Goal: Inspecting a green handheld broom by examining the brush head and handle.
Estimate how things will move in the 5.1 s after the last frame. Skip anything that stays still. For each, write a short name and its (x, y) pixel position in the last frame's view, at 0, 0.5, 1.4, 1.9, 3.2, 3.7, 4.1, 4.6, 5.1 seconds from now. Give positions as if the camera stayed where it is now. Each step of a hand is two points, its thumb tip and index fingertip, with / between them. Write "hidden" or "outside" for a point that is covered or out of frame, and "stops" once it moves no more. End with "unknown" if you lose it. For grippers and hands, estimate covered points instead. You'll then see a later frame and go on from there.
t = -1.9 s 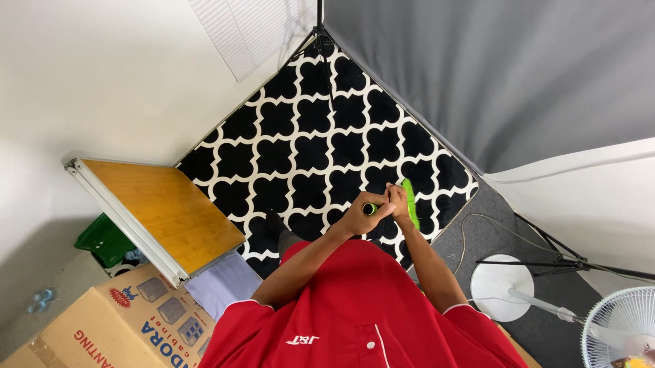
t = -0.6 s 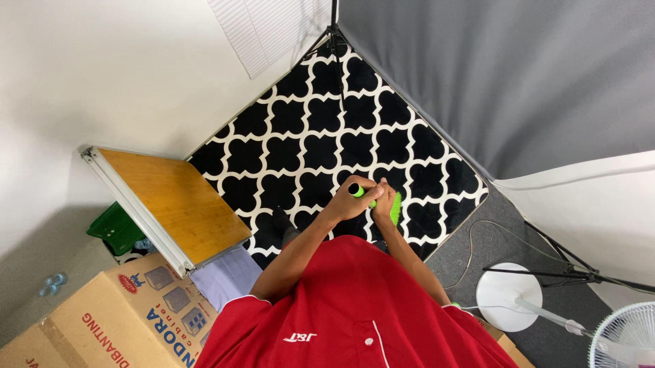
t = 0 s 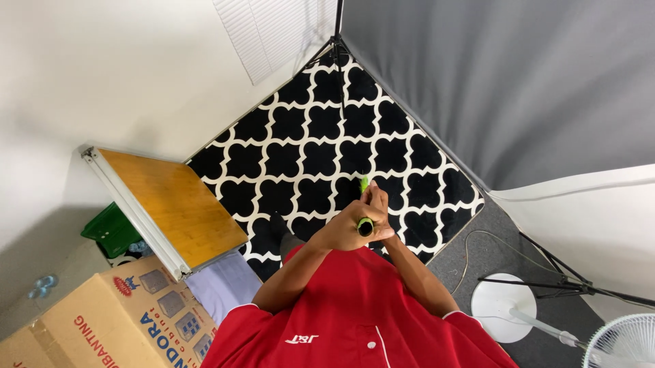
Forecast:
green broom: (365, 208) (396, 218) (393, 220) (353, 212) (346, 191) (385, 209) (379, 203) (368, 197) (398, 213)
left hand: (390, 232)/(363, 232) (389, 214)/(369, 219) (391, 227)/(372, 227) (377, 216)/(361, 221) (363, 180)/(354, 186) (399, 206)/(377, 208) (377, 202)/(366, 211) (403, 215)/(383, 218) (395, 203)/(388, 213)
right hand: (367, 187)/(365, 197) (394, 195)/(388, 210) (398, 195)/(391, 211) (359, 185)/(358, 187) (348, 163)/(347, 172) (385, 180)/(385, 192) (376, 179)/(371, 193) (374, 184)/(372, 185) (408, 185)/(396, 202)

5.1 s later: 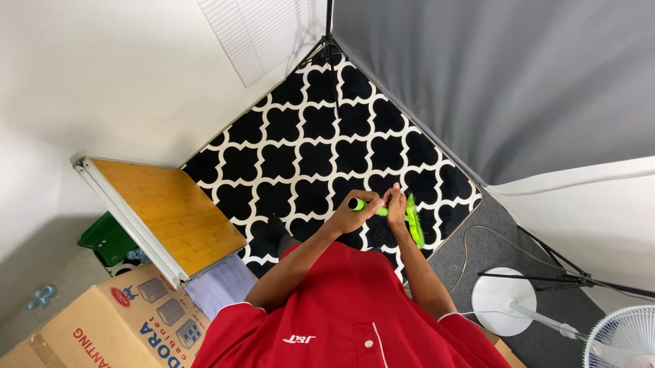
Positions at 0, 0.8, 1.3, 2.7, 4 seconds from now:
green broom: (386, 213) (345, 217) (373, 215) (344, 185) (325, 189)
left hand: (381, 204)/(375, 214) (384, 256)/(363, 258) (368, 222)/(356, 229) (341, 168)/(339, 175) (358, 203)/(347, 205)
right hand: (397, 184)/(386, 202) (351, 203)/(346, 212) (375, 190)/(368, 207) (352, 158)/(346, 173) (334, 169)/(327, 184)

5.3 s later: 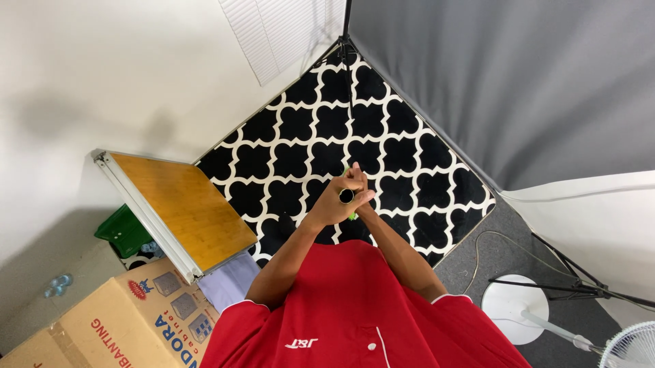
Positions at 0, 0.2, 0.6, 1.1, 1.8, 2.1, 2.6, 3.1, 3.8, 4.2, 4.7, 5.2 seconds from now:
green broom: (349, 194) (356, 205) (386, 208) (341, 187) (384, 198) (328, 181) (297, 172) (381, 186) (329, 198) (355, 198) (378, 199) (359, 202)
left hand: (372, 197)/(357, 204) (375, 208)/(360, 213) (372, 195)/(363, 209) (369, 194)/(355, 210) (373, 188)/(367, 200) (315, 168)/(313, 182) (299, 167)/(295, 180) (378, 189)/(366, 197) (348, 192)/(335, 205) (403, 208)/(378, 213) (423, 194)/(408, 198) (394, 205)/(397, 197)
right hand: (357, 163)/(352, 183) (363, 169)/(358, 189) (395, 179)/(385, 196) (346, 163)/(344, 182) (386, 176)/(377, 192) (336, 161)/(329, 178) (298, 164)/(303, 166) (380, 166)/(375, 178) (324, 179)/(321, 181) (360, 187)/(357, 184) (437, 199)/(432, 197) (379, 206)/(377, 204)

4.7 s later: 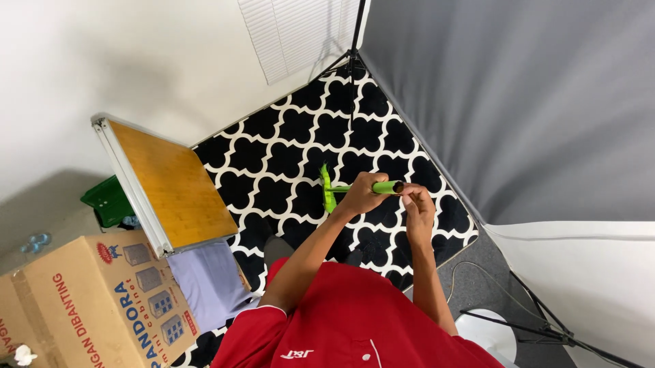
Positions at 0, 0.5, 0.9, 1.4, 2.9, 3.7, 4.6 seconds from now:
green broom: (351, 189) (331, 188) (298, 179) (305, 186) (392, 202) (327, 191) (379, 200)
left hand: (395, 189)/(381, 193) (367, 199)/(371, 192) (326, 200)/(314, 195) (344, 196)/(339, 198) (421, 213)/(410, 213) (362, 202)/(351, 199) (399, 213)/(387, 212)
right hand: (407, 195)/(403, 193) (346, 190)/(346, 190) (293, 188)/(295, 189) (372, 179)/(368, 197) (445, 176)/(443, 199) (404, 176)/(403, 194) (431, 187)/(431, 209)

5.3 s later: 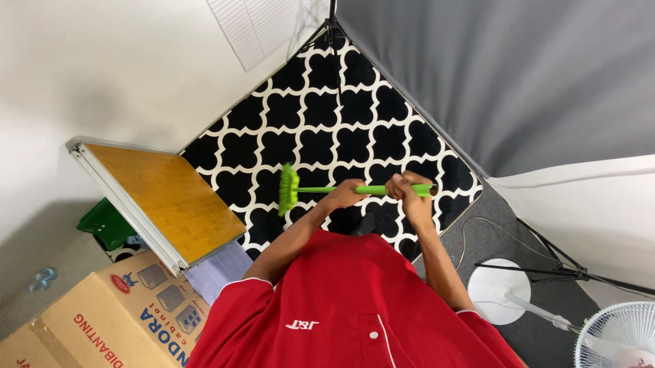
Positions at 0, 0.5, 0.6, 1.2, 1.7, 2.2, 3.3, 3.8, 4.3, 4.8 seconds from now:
green broom: (343, 189) (330, 182) (309, 173) (328, 179) (342, 189) (241, 154) (253, 143) (354, 182) (352, 193) (314, 200)
left hand: (371, 195)/(364, 194) (355, 189)/(348, 189) (338, 181)/(331, 182) (345, 187)/(342, 186) (357, 192)/(355, 193) (267, 165)/(261, 159) (282, 165)/(278, 162) (377, 200)/(369, 199) (370, 209)/(359, 207) (333, 216)/(329, 212)
right hand: (396, 175)/(405, 195) (387, 179)/(390, 195) (369, 175)/(371, 192) (367, 182)/(367, 195) (392, 195)/(403, 213) (274, 170)/(271, 176) (288, 171)/(289, 185) (386, 188)/(383, 200) (403, 204)/(409, 224) (349, 209)/(351, 221)

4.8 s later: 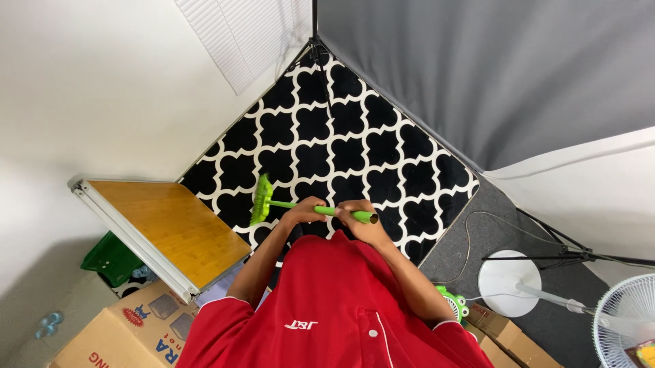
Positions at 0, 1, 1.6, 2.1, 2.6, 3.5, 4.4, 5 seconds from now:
green broom: (305, 208) (302, 210) (369, 206) (312, 210) (403, 204) (313, 191) (309, 169) (396, 194)
left hand: (327, 222)/(322, 218) (326, 221)/(322, 216) (387, 221)/(380, 219) (333, 216)/(331, 216) (419, 218)/(418, 215) (333, 210)/(332, 204) (325, 181)/(326, 177) (420, 207)/(404, 211)
right hand: (338, 211)/(341, 223) (340, 229)/(353, 234) (398, 223)/(414, 232) (367, 215)/(367, 224) (432, 204)/(437, 216) (348, 213)/(355, 216) (352, 183)/(347, 193) (471, 193)/(474, 212)

